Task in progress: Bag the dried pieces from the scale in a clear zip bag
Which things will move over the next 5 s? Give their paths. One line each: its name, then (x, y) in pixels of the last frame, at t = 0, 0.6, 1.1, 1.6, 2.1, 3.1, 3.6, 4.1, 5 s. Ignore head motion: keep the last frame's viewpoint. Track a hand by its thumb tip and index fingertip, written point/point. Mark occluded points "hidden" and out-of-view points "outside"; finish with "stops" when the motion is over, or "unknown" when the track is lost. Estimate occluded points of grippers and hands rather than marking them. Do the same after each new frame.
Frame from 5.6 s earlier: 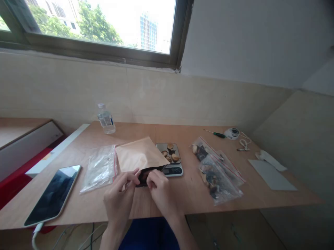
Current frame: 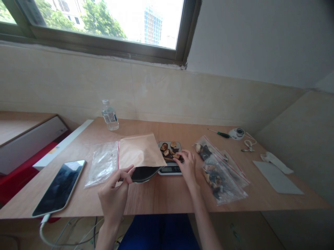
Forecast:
brown paper pouch with red label: (140, 154) (140, 155) (140, 154) (142, 156) (141, 156) (137, 133) stops
clear zip bag with red seal: (103, 162) (103, 162) (103, 162) (103, 162) (103, 162) (103, 162) (103, 162) (117, 164) (156, 169)
left hand: (132, 174)/(130, 184) (132, 173)/(130, 184) (133, 176)/(133, 184) (137, 179)/(135, 190) (136, 177)/(134, 187) (118, 116)/(111, 112) (118, 162)/(108, 159) unknown
right hand: (176, 157)/(177, 154) (185, 157)/(182, 154) (150, 187)/(136, 180) unknown

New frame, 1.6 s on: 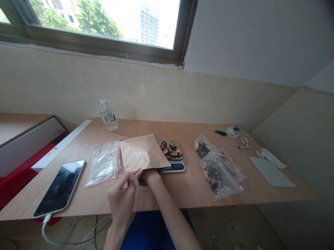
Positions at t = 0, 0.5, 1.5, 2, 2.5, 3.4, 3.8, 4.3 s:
brown paper pouch with red label: (142, 154) (141, 154) (136, 132) stops
clear zip bag with red seal: (104, 162) (104, 162) (104, 162) (104, 162) (119, 163) (157, 165) (163, 169) (160, 166)
left hand: (137, 176)/(136, 187) (136, 174)/(135, 184) (117, 116)/(110, 112) (118, 161)/(108, 159) unknown

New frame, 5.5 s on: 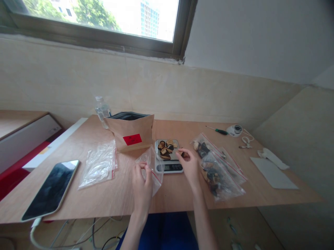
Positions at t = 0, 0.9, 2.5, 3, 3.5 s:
right hand: (176, 152)/(177, 151) (164, 155)/(162, 151) (176, 149)/(175, 147) (159, 151)/(159, 147) (155, 147)/(150, 144)

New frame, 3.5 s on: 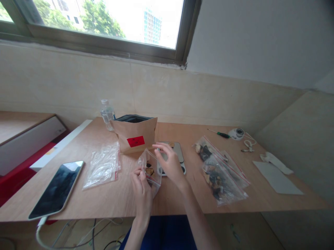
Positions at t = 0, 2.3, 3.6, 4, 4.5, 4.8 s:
right hand: (159, 149)/(153, 146) (154, 161)/(149, 155) (182, 175)/(168, 174) (182, 172)/(176, 173) (187, 171)/(180, 171) (184, 171)/(181, 170)

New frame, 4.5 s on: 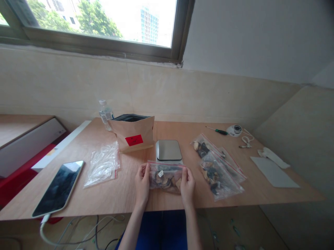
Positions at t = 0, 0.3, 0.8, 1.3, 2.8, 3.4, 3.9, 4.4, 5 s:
left hand: (150, 165)/(152, 166) (149, 166)/(150, 167) (149, 167)/(150, 167) (151, 167)/(152, 168) (157, 168)/(158, 168) (158, 170)/(158, 169) stops
right hand: (185, 168)/(179, 168) (182, 168)/(179, 168) (186, 169)/(182, 168) (187, 170)/(183, 169) (181, 170)/(179, 169) (179, 171)/(178, 170) (180, 171)/(178, 171) (176, 172)/(175, 172) (175, 172)/(175, 172)

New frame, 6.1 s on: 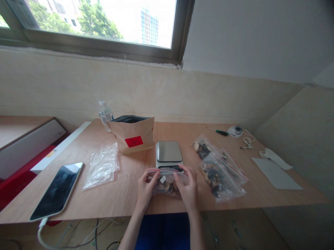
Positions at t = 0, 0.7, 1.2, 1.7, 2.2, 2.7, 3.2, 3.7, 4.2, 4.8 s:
right hand: (175, 173)/(176, 167) (174, 174)/(171, 178) (173, 173)/(170, 177) (175, 172)/(171, 178) (173, 173)/(177, 168) (177, 174)/(179, 168) (175, 176)/(175, 169) (172, 175)/(169, 175) (169, 175)/(169, 175) (167, 174)/(167, 176)

